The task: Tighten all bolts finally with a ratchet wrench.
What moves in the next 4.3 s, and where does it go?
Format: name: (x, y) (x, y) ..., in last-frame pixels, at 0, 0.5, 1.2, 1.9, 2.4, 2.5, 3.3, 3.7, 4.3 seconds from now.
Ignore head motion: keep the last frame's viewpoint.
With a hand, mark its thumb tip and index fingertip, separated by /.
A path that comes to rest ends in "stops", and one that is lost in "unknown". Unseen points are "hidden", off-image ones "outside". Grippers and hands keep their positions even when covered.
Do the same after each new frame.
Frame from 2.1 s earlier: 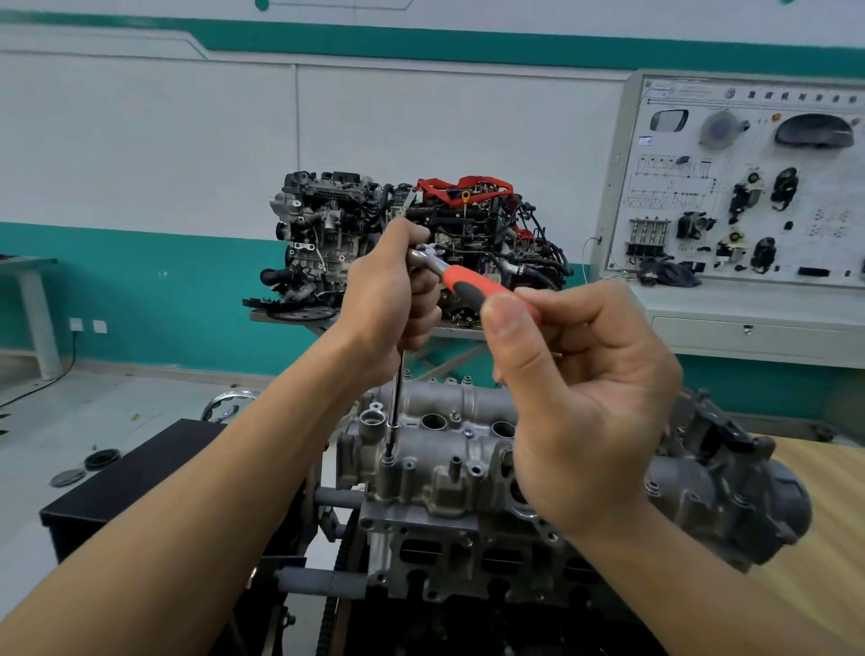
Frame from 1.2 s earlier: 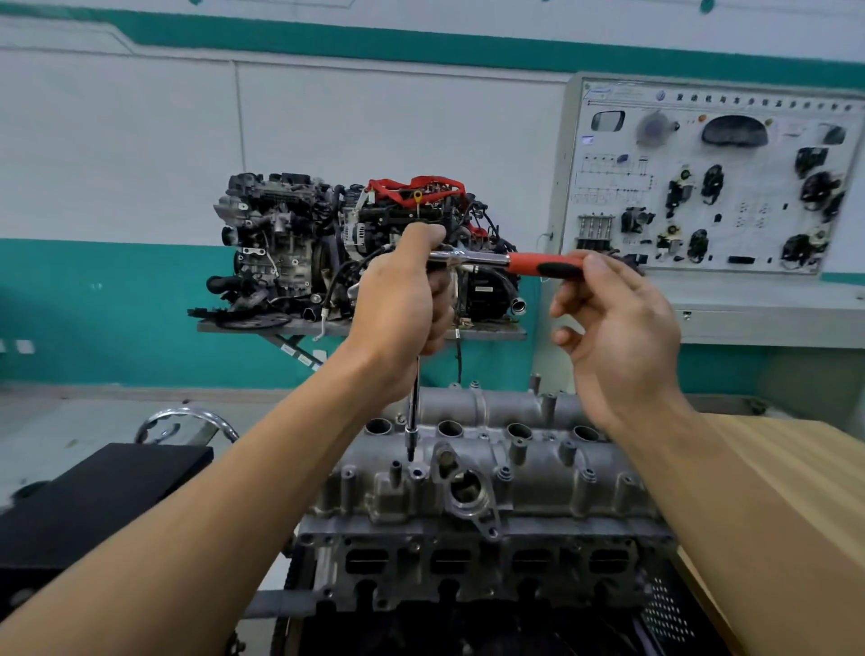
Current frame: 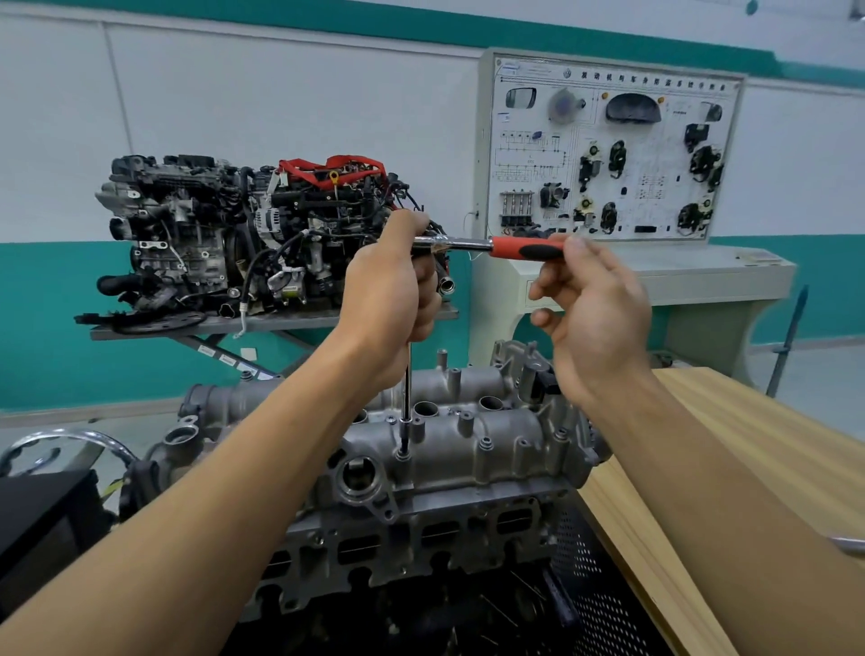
red-handled ratchet wrench with extension bar: (468, 245) (458, 244) (464, 250) (504, 218) (566, 249) (561, 247) (559, 249) (559, 249) (576, 260)
bit socket with dark tip: (404, 436) (405, 434) (403, 438) (420, 423) (498, 424) (494, 423) (500, 426) stops
left hand: (426, 225)/(397, 278) (431, 218)/(412, 273) (418, 227)/(396, 278) (447, 193)/(419, 251) (520, 232)/(498, 277) (516, 230)/(495, 274) (513, 232)/(491, 276) (517, 230)/(491, 272) (520, 236)/(518, 289)
right hand: (568, 242)/(550, 242) (517, 239)/(486, 244) (568, 243)/(573, 256) (618, 211)/(607, 221) (667, 242)/(658, 251) (663, 241)/(651, 249) (658, 238)/(644, 243) (657, 240)/(646, 246) (679, 250)/(681, 266)

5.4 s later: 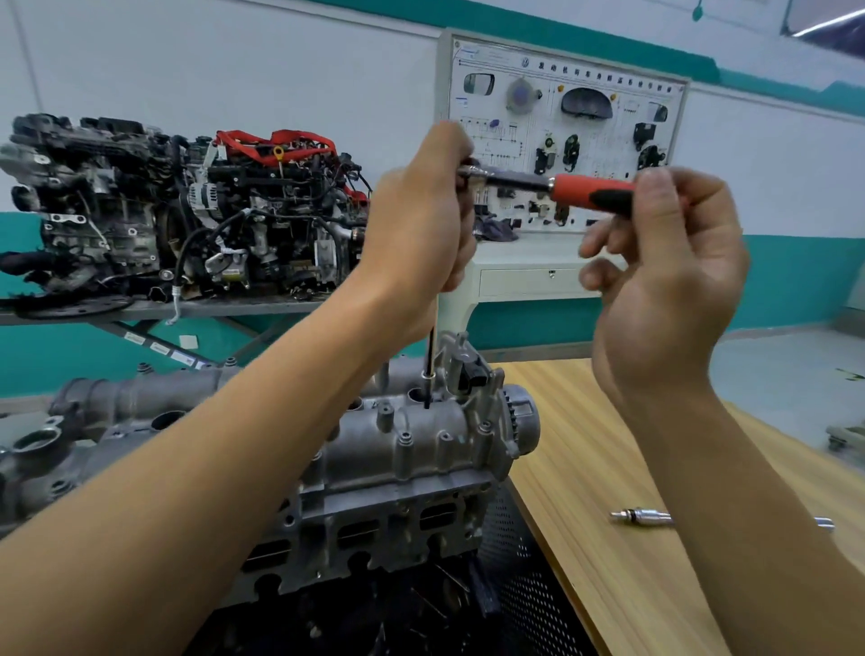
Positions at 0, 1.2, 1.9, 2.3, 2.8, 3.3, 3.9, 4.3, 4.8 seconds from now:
red-handled ratchet wrench with extension bar: (520, 180) (589, 251) (564, 249) (581, 246) (613, 224) (757, 412) (700, 400) (703, 405) (683, 377)
bit socket with dark tip: (427, 391) (506, 409) (523, 409) (515, 401) (622, 447) outside outside outside outside
small chrome socket: hidden hidden hidden hidden hidden outside outside outside (832, 579)
left hand: (464, 158)/(441, 215) (547, 221)/(531, 267) (522, 218)/(523, 258) (532, 219)/(520, 253) (565, 209)/(553, 261) (719, 414)/(713, 437) (670, 395)/(661, 422) (669, 395)/(662, 424) (649, 366)/(646, 401)
right hand: (645, 177)/(638, 185) (668, 248)/(645, 248) (648, 250)/(669, 258) (679, 251)/(672, 249) (644, 372)/(600, 353) outside outside outside (806, 584)/(788, 572)

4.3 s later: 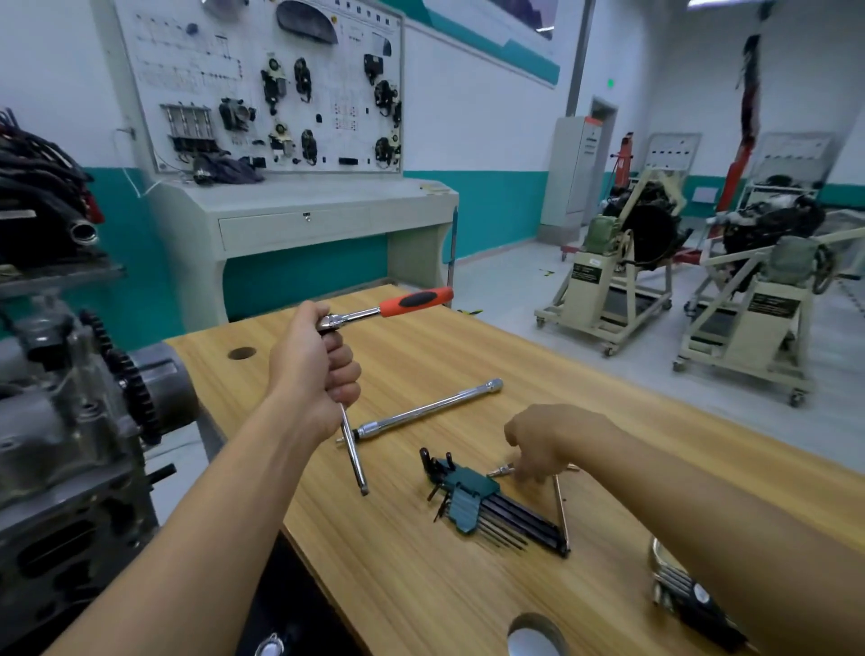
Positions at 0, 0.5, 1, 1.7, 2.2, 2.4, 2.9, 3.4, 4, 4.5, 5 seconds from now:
red-handled ratchet wrench with extension bar: (358, 315) (322, 291) (178, 211) outside outside outside outside outside outside outside outside
small chrome socket: (506, 469) (459, 431) (342, 394) (135, 337) outside outside outside outside outside outside outside
left hand: (332, 313)/(319, 344) (294, 287)/(284, 325) (161, 234)/(173, 285) outside outside outside outside outside outside outside outside
right hand: (511, 475)/(515, 449) (468, 437)/(460, 433) (368, 386)/(350, 383) (195, 335)/(189, 334) outside outside outside outside (17, 144)/outside (18, 139)/outside (42, 147)/(52, 170)

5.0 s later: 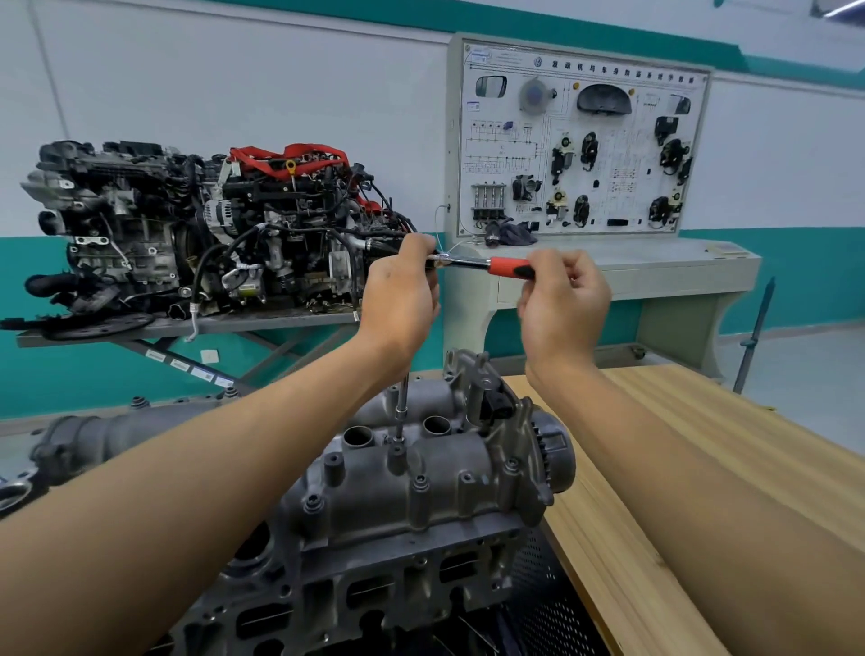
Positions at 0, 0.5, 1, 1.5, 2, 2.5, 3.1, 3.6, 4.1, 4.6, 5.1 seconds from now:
red-handled ratchet wrench with extension bar: (469, 262) (457, 237) (354, 231) (363, 250) (353, 247) (344, 269) (358, 256) (355, 244) (232, 239) (236, 250) (233, 256)
small chrome socket: (399, 422) (391, 405) (303, 420) (310, 431) (307, 432) (298, 432) (299, 438) (293, 426) (170, 440) (184, 448) (178, 454)
left hand: (425, 246)/(409, 283) (420, 222)/(399, 263) (312, 216)/(286, 261) (319, 232)/(293, 275) (308, 230)/(280, 275) (337, 231)/(350, 271) (308, 236)/(290, 288) (312, 219)/(289, 272) (177, 214)/(136, 271) (184, 231)/(148, 294) (183, 234)/(160, 293)
right hand: (529, 254)/(532, 272) (512, 229)/(514, 243) (412, 217)/(412, 237) (419, 238)/(415, 257) (407, 234)/(407, 250) (320, 277)/(373, 310) (432, 248)/(431, 268) (439, 240)/(434, 253) (325, 232)/(315, 245) (324, 239)/(315, 251) (319, 252)/(313, 270)

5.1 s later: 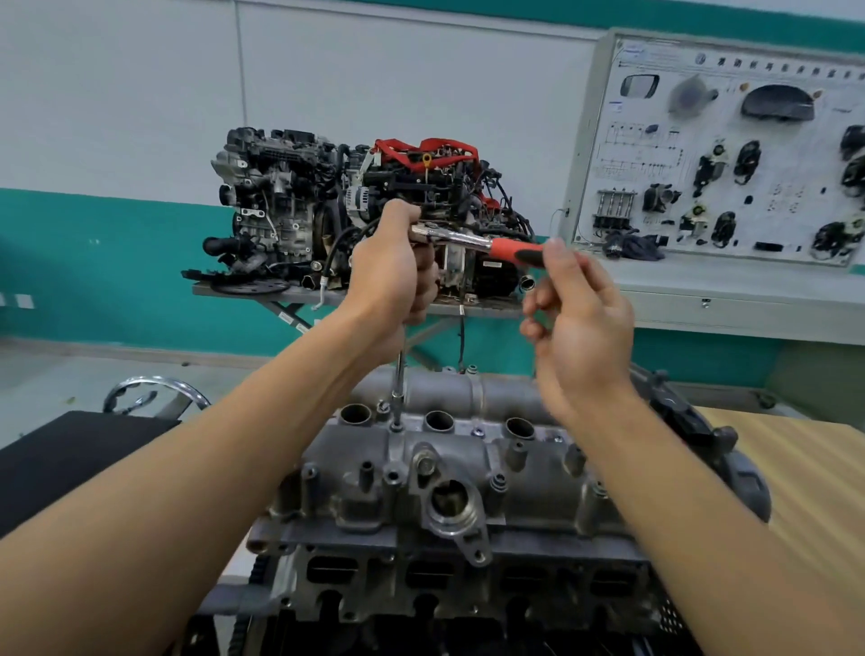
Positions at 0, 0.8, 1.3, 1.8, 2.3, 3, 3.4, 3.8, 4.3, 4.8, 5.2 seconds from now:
red-handled ratchet wrench with extension bar: (468, 241) (456, 245) (438, 186) (360, 223) (371, 229) (384, 227) (321, 226) (379, 225) (369, 221) (459, 147) (780, 295)
small chrome socket: (396, 408) (398, 413) (373, 365) (292, 401) (301, 401) (307, 403) (291, 402) (306, 400) (302, 401) (423, 402) outside
left hand: (418, 216)/(409, 266) (441, 220)/(426, 268) (410, 157)/(392, 215) (328, 191)/(297, 250) (339, 200)/(300, 255) (341, 184)/(306, 256) (306, 198)/(297, 253) (337, 202)/(319, 246) (319, 200)/(302, 245) (408, 121)/(394, 181) (719, 294)/(738, 342)
right hand: (546, 245)/(541, 262) (512, 248)/(528, 280) (520, 188)/(530, 205) (442, 220)/(429, 238) (450, 226)/(436, 240) (449, 217)/(422, 232) (365, 219)/(336, 224) (449, 224)/(434, 233) (439, 227)/(441, 225) (563, 179)/(552, 180) outside

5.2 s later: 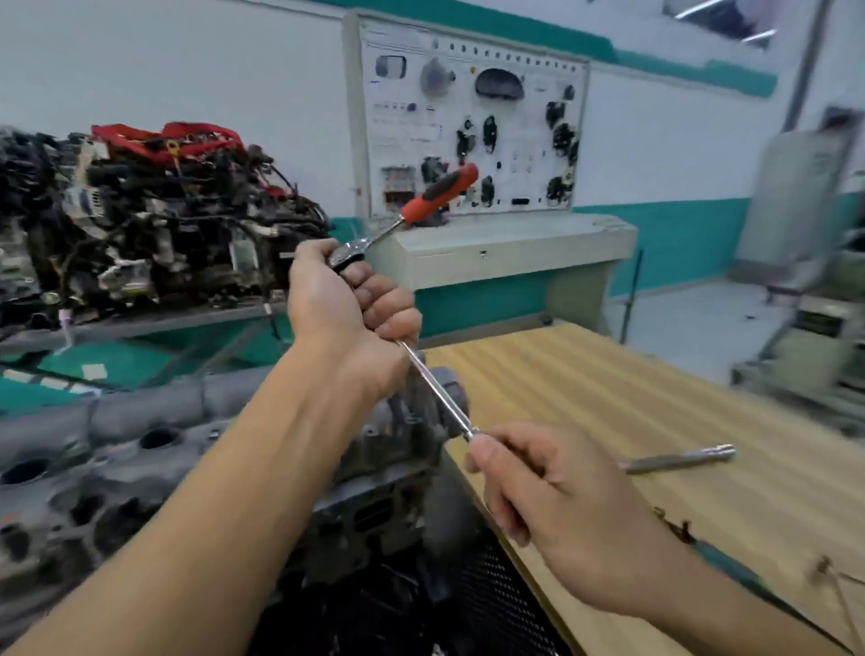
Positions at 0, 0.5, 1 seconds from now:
red-handled ratchet wrench with extension bar: (380, 234) (622, 363) (596, 467)
small chrome socket: (477, 441) (763, 569) (712, 529)
left hand: (350, 243)/(351, 281) (587, 350)/(594, 382) (565, 437)/(575, 475)
right hand: (469, 441)/(473, 481) (745, 567)/(771, 607) (707, 520)/(728, 527)

